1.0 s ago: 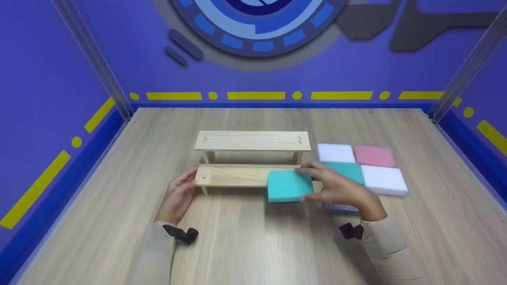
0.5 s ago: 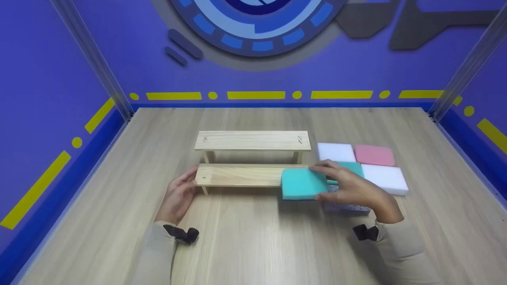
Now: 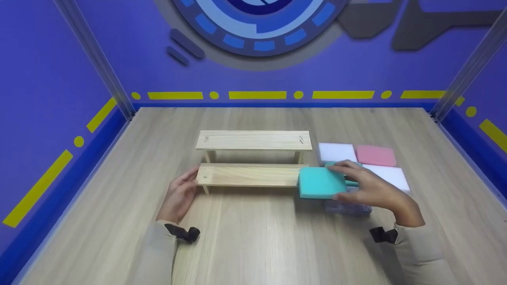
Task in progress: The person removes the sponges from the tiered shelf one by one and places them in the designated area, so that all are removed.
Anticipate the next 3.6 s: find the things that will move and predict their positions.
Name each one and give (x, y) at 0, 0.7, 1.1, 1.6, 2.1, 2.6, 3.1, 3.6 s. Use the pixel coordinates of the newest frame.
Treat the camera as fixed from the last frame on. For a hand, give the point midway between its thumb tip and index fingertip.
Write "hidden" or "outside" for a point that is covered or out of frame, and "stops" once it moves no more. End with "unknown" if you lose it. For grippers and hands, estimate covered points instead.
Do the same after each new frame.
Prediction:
teal rectangular sponge: (322, 182) (341, 183) (352, 186) (369, 188) (383, 192) (395, 197) (399, 200) (398, 203)
right hand: (333, 185) (350, 186) (363, 189) (380, 191) (393, 194) (405, 200) stops

